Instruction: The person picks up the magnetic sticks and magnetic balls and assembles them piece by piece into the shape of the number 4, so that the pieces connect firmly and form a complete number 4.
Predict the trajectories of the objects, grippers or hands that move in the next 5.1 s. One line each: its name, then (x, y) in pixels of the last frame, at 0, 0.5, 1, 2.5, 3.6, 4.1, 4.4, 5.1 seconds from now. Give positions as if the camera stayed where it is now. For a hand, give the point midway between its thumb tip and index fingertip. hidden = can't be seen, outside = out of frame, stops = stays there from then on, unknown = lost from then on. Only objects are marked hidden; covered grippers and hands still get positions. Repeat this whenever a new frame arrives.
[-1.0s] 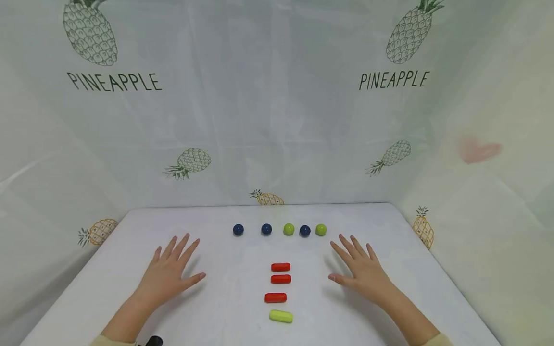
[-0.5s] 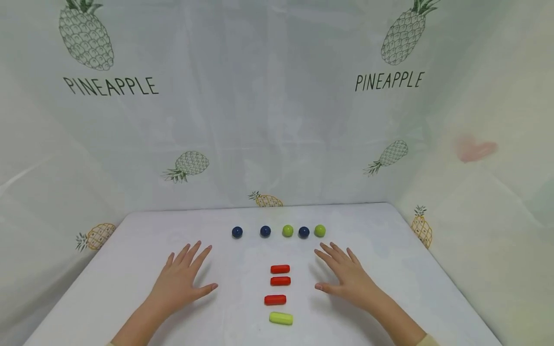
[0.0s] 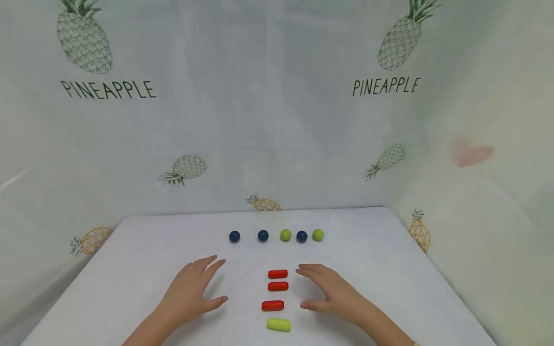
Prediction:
yellow-green magnetic stick: (279, 325) (279, 325) (279, 325) (278, 323) (264, 282) (256, 264) (250, 257) (240, 250)
left hand: (224, 283) (241, 301) (251, 318) (255, 330) (240, 287) (235, 267) (229, 254) (226, 244)
right hand: (300, 292) (288, 310) (281, 325) (274, 334) (263, 286) (255, 268) (248, 261) (238, 254)

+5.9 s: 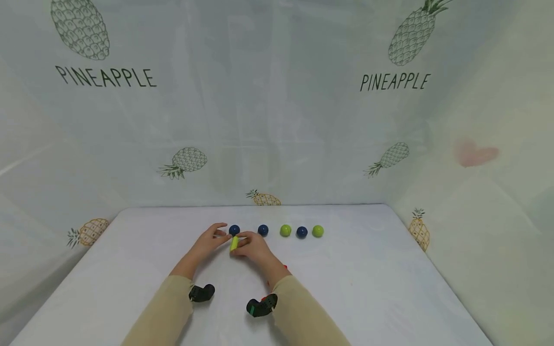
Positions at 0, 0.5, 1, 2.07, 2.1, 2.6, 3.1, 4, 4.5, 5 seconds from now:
right hand: (232, 248) (232, 249) (232, 252) (232, 253) (232, 253) (233, 251) (233, 250) (234, 250) (234, 246) (244, 236)

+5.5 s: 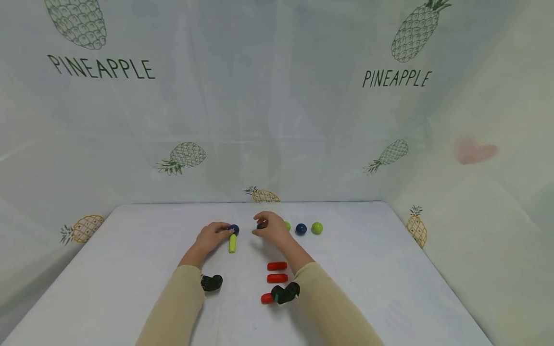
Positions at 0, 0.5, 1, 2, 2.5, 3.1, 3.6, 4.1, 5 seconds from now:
dark blue magnetic ball: (261, 226) (261, 226) (261, 226) (260, 224) (258, 225) (252, 233) (243, 240) (241, 245) (238, 251)
right hand: (253, 227) (258, 226) (259, 227) (257, 226) (255, 227) (250, 235) (240, 243) (237, 249) (234, 255)

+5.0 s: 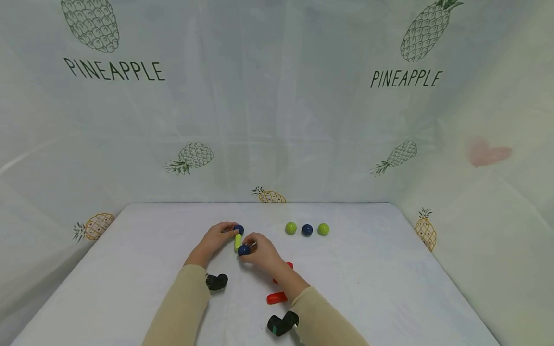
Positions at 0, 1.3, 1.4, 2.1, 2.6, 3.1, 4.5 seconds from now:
left hand: (236, 231) (237, 230) (237, 231) (236, 232) (238, 236) (239, 239) (241, 251)
right hand: (241, 255) (238, 257) (238, 257) (240, 255) (242, 252) (262, 247) (275, 265)

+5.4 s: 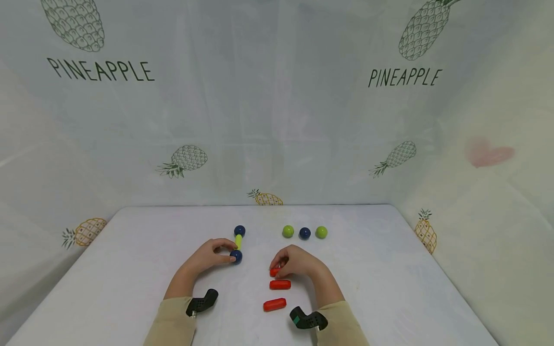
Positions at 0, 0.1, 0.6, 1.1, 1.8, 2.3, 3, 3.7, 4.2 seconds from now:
red magnetic stick: (278, 272) (277, 271) (274, 262) (269, 260) (263, 258) (261, 261) (260, 262) stops
left hand: (236, 258) (236, 257) (236, 258) (236, 258) (239, 260) (244, 263) stops
right hand: (274, 277) (273, 276) (270, 268) (262, 267) (257, 265) (255, 266) (254, 267) (253, 266) (258, 266)

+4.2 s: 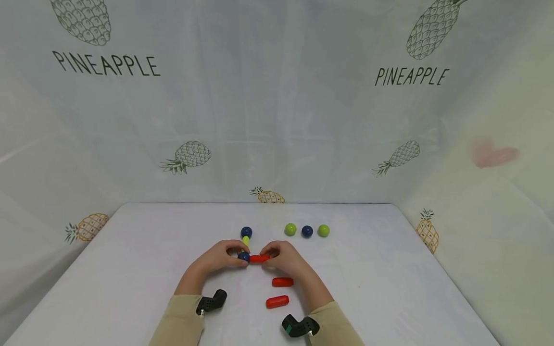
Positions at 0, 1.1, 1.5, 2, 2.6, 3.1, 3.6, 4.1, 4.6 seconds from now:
right hand: (261, 263) (266, 252) (281, 240) (297, 232) (300, 232) (302, 234) (304, 237) stops

